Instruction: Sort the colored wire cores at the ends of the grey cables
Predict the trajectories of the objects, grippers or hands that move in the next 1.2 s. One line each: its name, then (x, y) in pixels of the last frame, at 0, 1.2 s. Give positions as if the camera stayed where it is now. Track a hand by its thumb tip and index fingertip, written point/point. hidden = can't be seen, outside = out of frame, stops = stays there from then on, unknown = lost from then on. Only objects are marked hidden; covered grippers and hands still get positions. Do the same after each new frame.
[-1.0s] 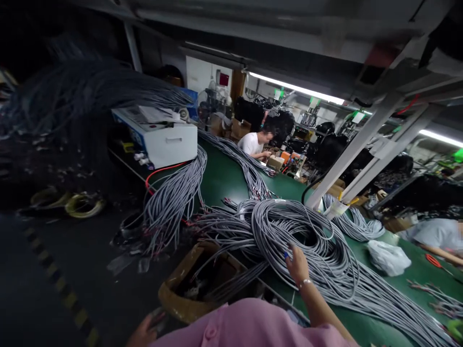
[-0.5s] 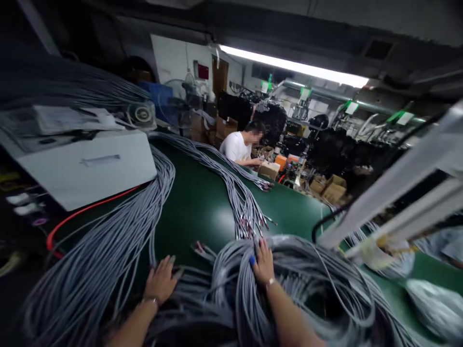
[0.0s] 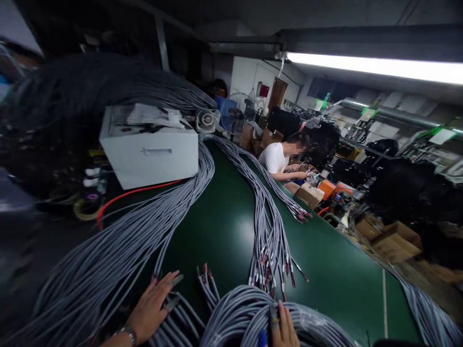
long bundle of grey cables: (266, 217) (231, 206)
left hand: (157, 308)/(182, 281) (164, 299)/(182, 277)
right hand: (265, 338)/(273, 310) (219, 271)/(227, 240)

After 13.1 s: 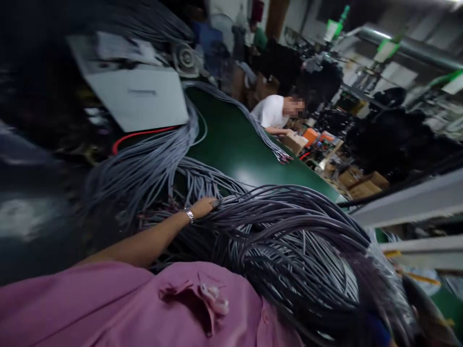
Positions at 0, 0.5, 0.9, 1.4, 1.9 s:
long bundle of grey cables: hidden (247, 182) (216, 182) (193, 181) (191, 179)
left hand: (216, 204)/(216, 206) (187, 216)/(188, 206) (183, 216)/(186, 204) (183, 216)/(178, 199) (184, 219)/(176, 199)

